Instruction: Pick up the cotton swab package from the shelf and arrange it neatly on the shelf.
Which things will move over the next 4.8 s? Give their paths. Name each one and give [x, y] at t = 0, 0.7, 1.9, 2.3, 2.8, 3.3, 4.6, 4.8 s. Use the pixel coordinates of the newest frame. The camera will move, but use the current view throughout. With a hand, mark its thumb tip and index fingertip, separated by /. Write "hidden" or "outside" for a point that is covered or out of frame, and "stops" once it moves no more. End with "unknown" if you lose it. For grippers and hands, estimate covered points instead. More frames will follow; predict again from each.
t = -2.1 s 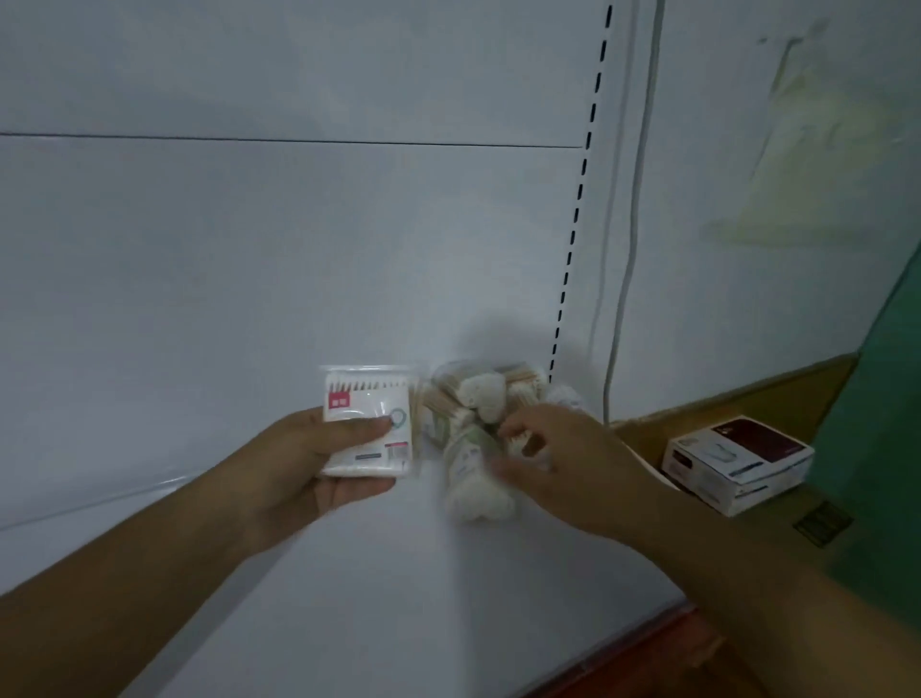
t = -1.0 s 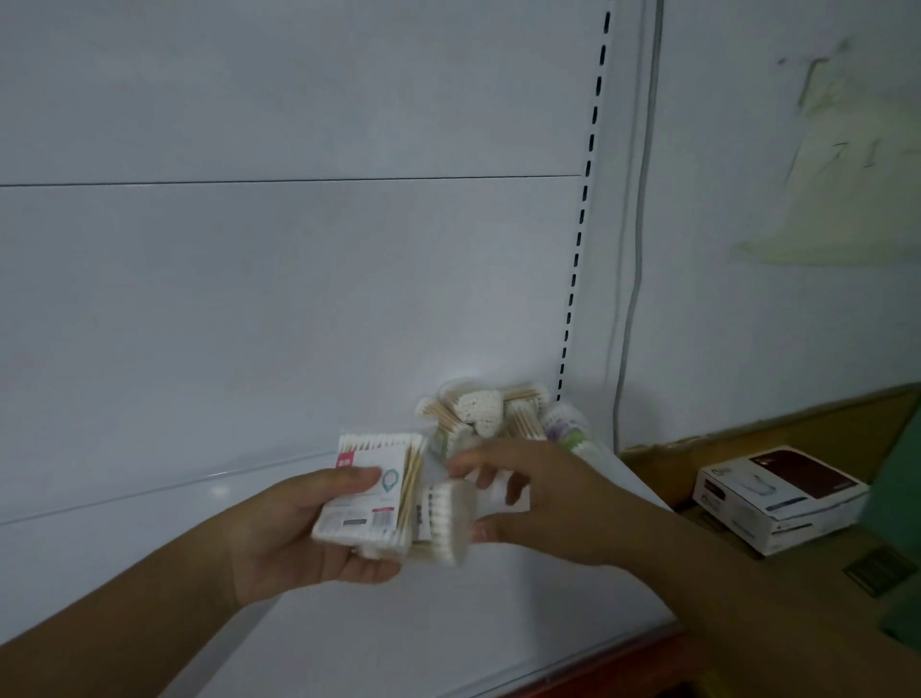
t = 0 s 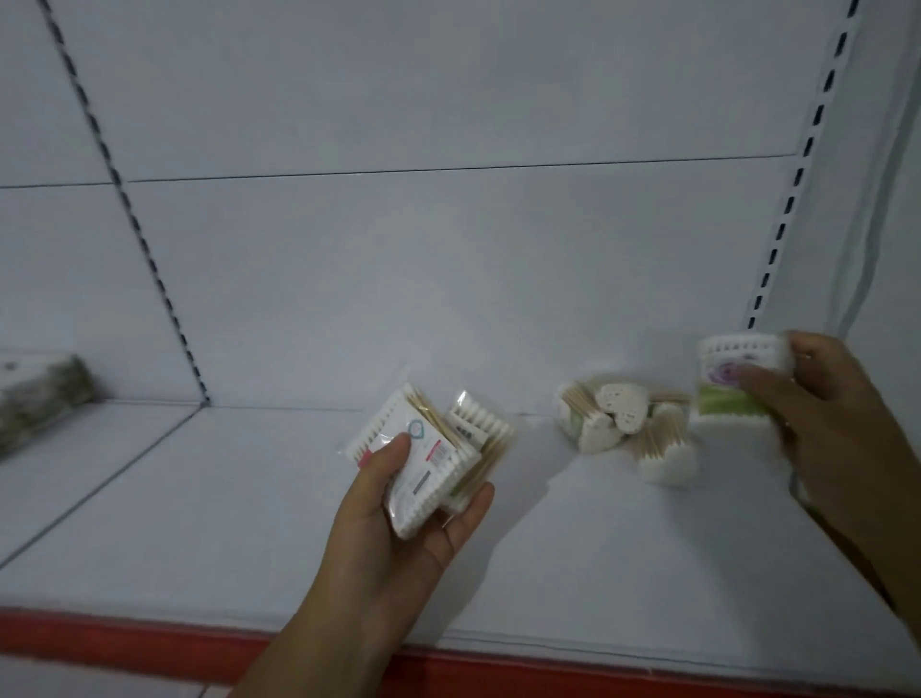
flat cotton swab bag with red logo: [410, 458] outside outside outside outside outside hidden hidden
heart-shaped cotton swab tub: [476, 443] outside outside outside hidden hidden hidden hidden
heart-shaped cotton swab tub: [741, 380] outside hidden outside stops
left hand: [422, 435]/[443, 420] outside outside outside outside outside outside outside
right hand: [727, 364]/[744, 348] outside outside outside outside outside outside outside

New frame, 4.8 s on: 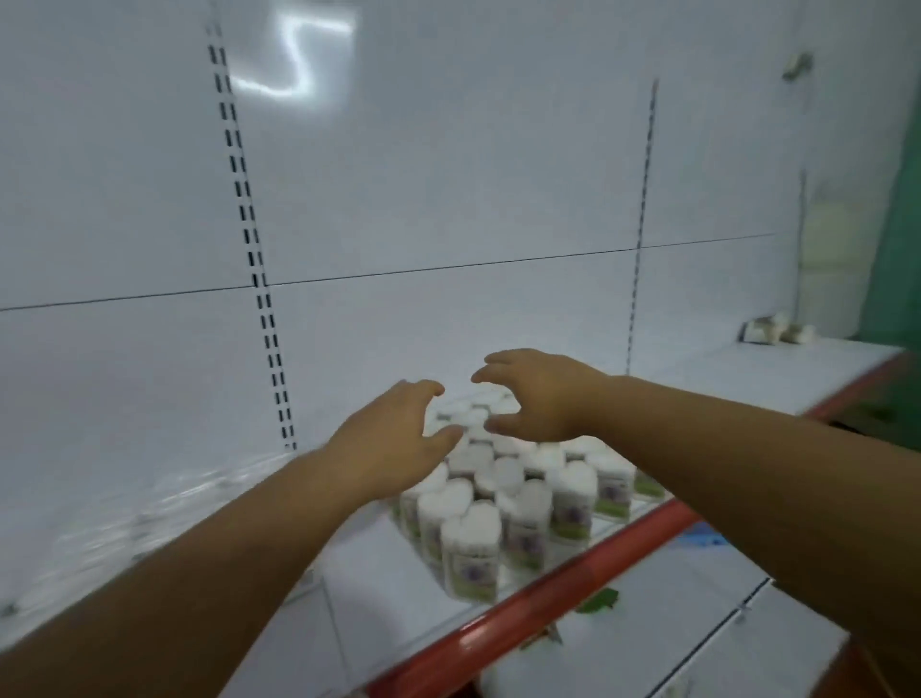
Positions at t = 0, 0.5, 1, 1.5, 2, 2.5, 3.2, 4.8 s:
heart-shaped cotton swab tub: hidden hidden [806, 331] [806, 331] [797, 333] [812, 320] [873, 338] [685, 361]
heart-shaped cotton swab tub: hidden hidden hidden [803, 312] [796, 315] [798, 303] [883, 332] hidden
heart-shaped cotton swab tub: hidden hidden [764, 335] [764, 335] [768, 338] [766, 333] [817, 393] hidden
left hand: [466, 418]/[450, 378] [831, 367]/[788, 337] [827, 335]/[798, 326] [794, 346]/[778, 328] [807, 333]/[766, 314] [796, 318]/[774, 308] [846, 351]/[839, 358] unknown
right hand: [483, 419]/[469, 368] [908, 411]/[888, 354] [899, 363]/[887, 333] [843, 346]/[836, 326] [802, 328]/[804, 341] [815, 321]/[816, 325] [894, 315]/[838, 340] [693, 367]/[649, 353]

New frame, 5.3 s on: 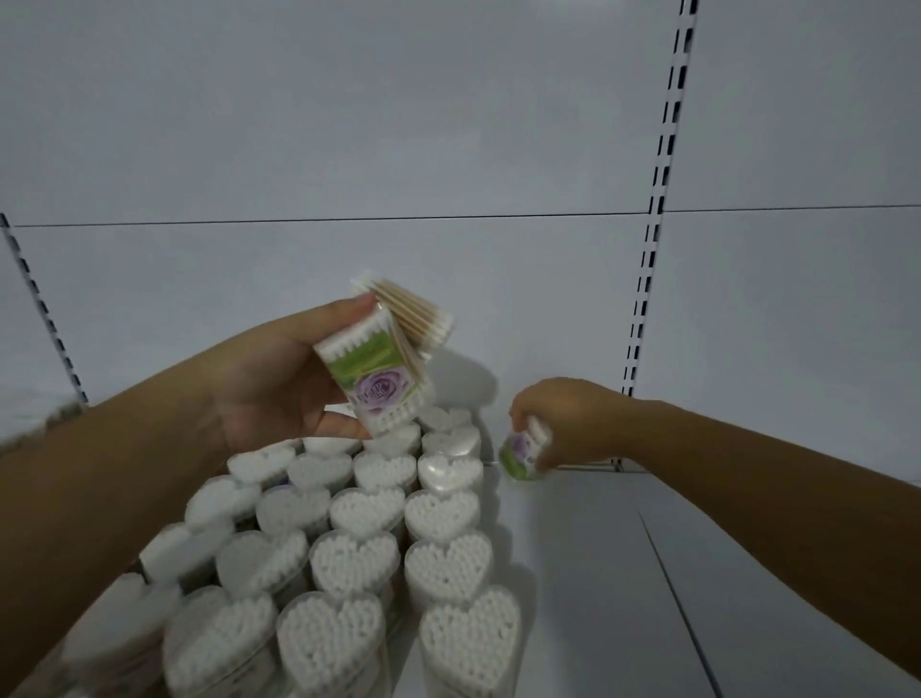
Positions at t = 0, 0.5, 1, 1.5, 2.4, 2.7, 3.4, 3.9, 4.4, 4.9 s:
heart-shaped cotton swab tub: [525, 449] [498, 441] [499, 429] stops
heart-shaped cotton swab tub: hidden [379, 324] [525, 337] [568, 500] [507, 458] stops
heart-shaped cotton swab tub: hidden [348, 380] [429, 379] [419, 373] [429, 362] [506, 346] [510, 492] [507, 491] hidden hidden
right hand: [531, 461]/[512, 426] [515, 444]/[492, 402] [560, 325]/[533, 328] [587, 502]/[529, 453] [497, 405]/[504, 363] [546, 331]/[537, 293] [497, 514]/[503, 474] [518, 532]/[515, 455] outside outside

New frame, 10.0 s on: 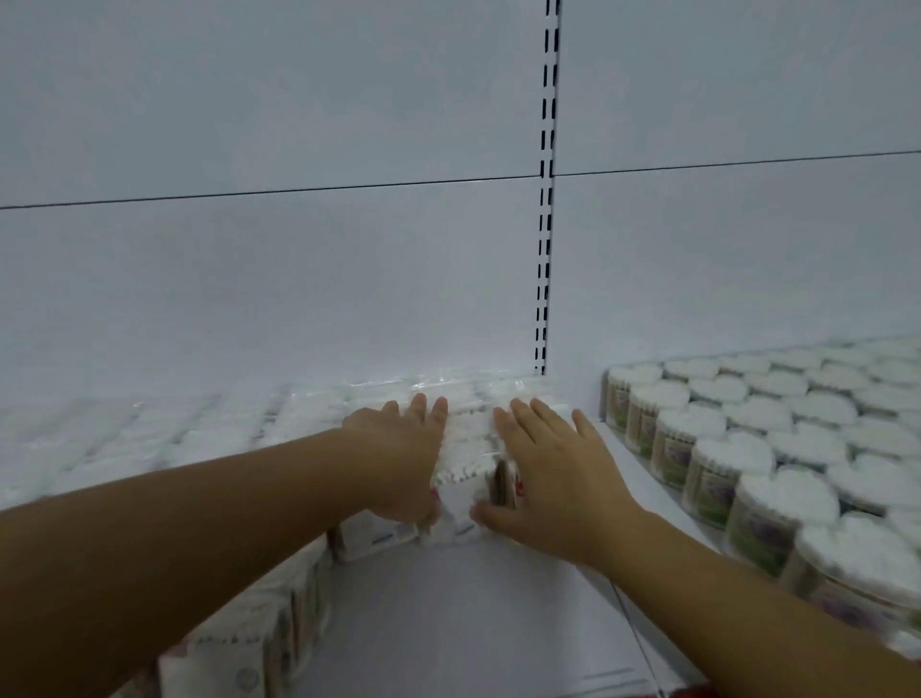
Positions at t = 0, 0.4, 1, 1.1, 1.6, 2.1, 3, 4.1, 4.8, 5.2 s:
flat cotton swab bag with red logo: hidden hidden [557, 503] [555, 499] [564, 495] [569, 487] [545, 510] [545, 510] [545, 510] [529, 518]
stack of flat cotton swab bags: [460, 499] [460, 499] [464, 511] [463, 509] [467, 511] [469, 486] [386, 582] [359, 587] [334, 560] [334, 560]
small bunch of flat cotton swab bags: hidden hidden hidden hidden hidden hidden [453, 461] [427, 370] [346, 659] [354, 670]
left hand: [438, 507]/[450, 389] [450, 515]/[451, 388] [472, 488]/[485, 414] [476, 503]/[472, 424] [482, 517]/[490, 431] [480, 481]/[488, 400] [415, 579]/[421, 487] [393, 573]/[415, 467] unknown
right hand: [468, 499]/[495, 394] [465, 506]/[493, 385] [550, 493]/[532, 423] [547, 491]/[533, 420] [557, 491]/[558, 411] [560, 495]/[569, 415] [520, 411]/[526, 360] [445, 404]/[452, 342] outside/[339, 547] [454, 538]/[473, 478]

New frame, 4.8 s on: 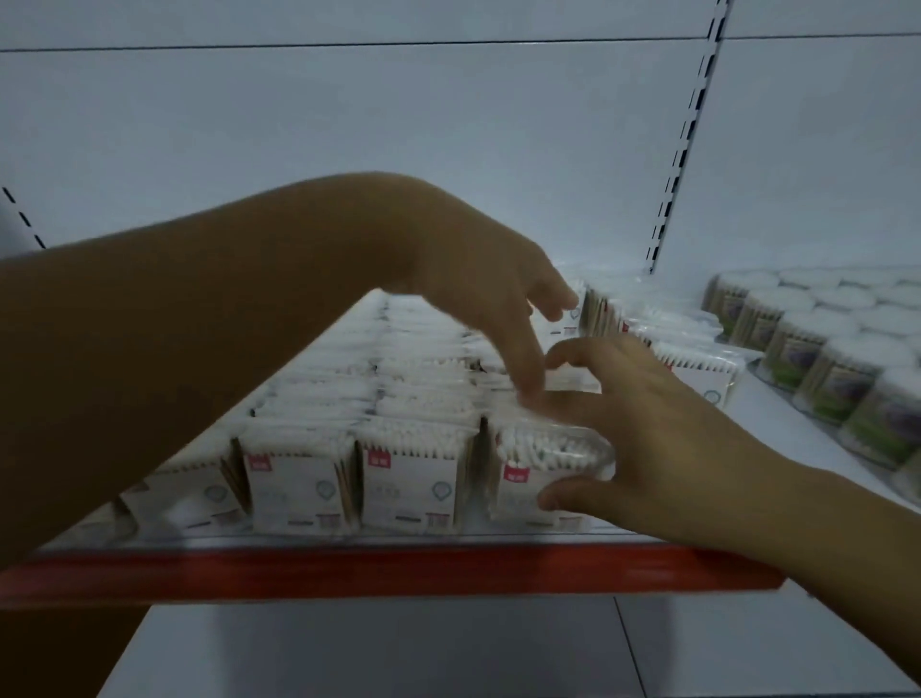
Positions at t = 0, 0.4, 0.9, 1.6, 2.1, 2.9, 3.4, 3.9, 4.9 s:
flat cotton swab bag with red logo: [699, 377] [680, 386] [693, 403] [666, 401] [665, 393] [667, 388] [656, 417] [640, 405] [602, 413]
small bunch of flat cotton swab bags: [544, 472] [536, 487] [545, 488] [548, 519] [514, 492] stops
row of flat cotton swab bags: [640, 319] [640, 319] [640, 319] [640, 319] [640, 319] [648, 329] [618, 351] [616, 363] [591, 346]
right hand: [524, 506]/[518, 388] [623, 391]/[626, 346] [700, 412]/[722, 380] [675, 400]/[673, 360] [658, 399]/[673, 314] [655, 401]/[658, 302] [641, 435]/[636, 322] [604, 412]/[653, 308] [590, 391]/[610, 301]

